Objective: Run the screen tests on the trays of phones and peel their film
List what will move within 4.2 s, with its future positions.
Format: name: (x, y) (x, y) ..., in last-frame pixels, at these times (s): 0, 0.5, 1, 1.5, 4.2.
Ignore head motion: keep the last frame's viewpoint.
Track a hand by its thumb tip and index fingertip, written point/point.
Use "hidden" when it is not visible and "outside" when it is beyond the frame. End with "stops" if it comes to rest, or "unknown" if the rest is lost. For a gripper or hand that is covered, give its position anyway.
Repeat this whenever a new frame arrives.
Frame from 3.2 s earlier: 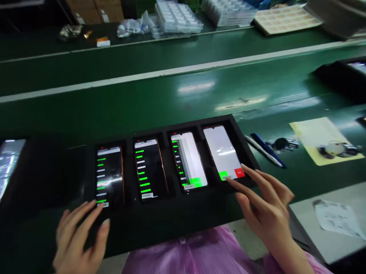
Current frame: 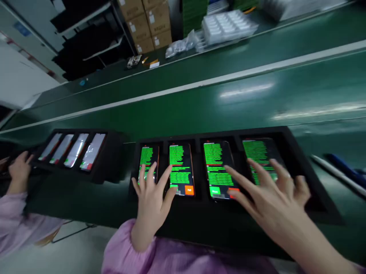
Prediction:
left hand: (171, 186)/(172, 169) (138, 198)/(139, 184) (176, 191)/(173, 175) (153, 171)/(147, 157) (147, 195)/(146, 180)

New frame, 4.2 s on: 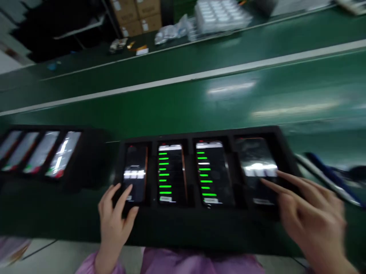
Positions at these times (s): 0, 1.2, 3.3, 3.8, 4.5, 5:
right hand: (280, 192)/(263, 181) (224, 190)/(216, 175) (214, 197)/(221, 188) (227, 191)/(221, 181) (303, 203)/(277, 190) (289, 198)/(271, 183)

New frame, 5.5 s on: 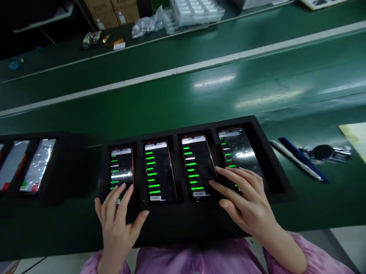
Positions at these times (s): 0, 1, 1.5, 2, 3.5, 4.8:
left hand: (142, 205)/(131, 187) (162, 204)/(153, 180) (117, 205)/(109, 188) (80, 168)/(89, 157) (102, 135)/(111, 134) (97, 144)/(94, 139)

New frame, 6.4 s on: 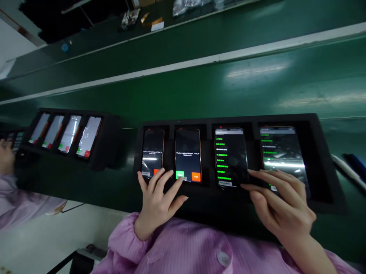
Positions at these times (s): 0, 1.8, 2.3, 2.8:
left hand: (182, 191)/(183, 179) (171, 153)/(173, 147) (150, 151)/(147, 139) (150, 151)/(148, 141)
right hand: (253, 186)/(243, 186) (230, 155)/(237, 149) (275, 148)/(269, 141) (275, 146)/(264, 128)

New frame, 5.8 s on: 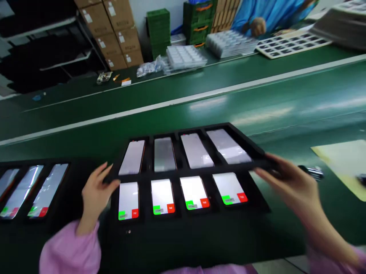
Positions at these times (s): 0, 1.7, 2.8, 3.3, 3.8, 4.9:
black foam tray of four phones: (183, 151) (231, 116) stops
clear screen film with label: (230, 189) (230, 189) (222, 158) (225, 167) (227, 180) (227, 180)
clear screen film with label: (194, 193) (194, 193) (194, 193) (194, 193) (194, 193) (190, 166)
loose clear plastic sheet: hidden (228, 212) hidden hidden (203, 235) hidden
left hand: (121, 175)/(108, 163) (203, 207)/(217, 211) (179, 165)/(178, 166) (192, 264)/(203, 263) (173, 240)/(190, 243) (154, 173)/(155, 171)

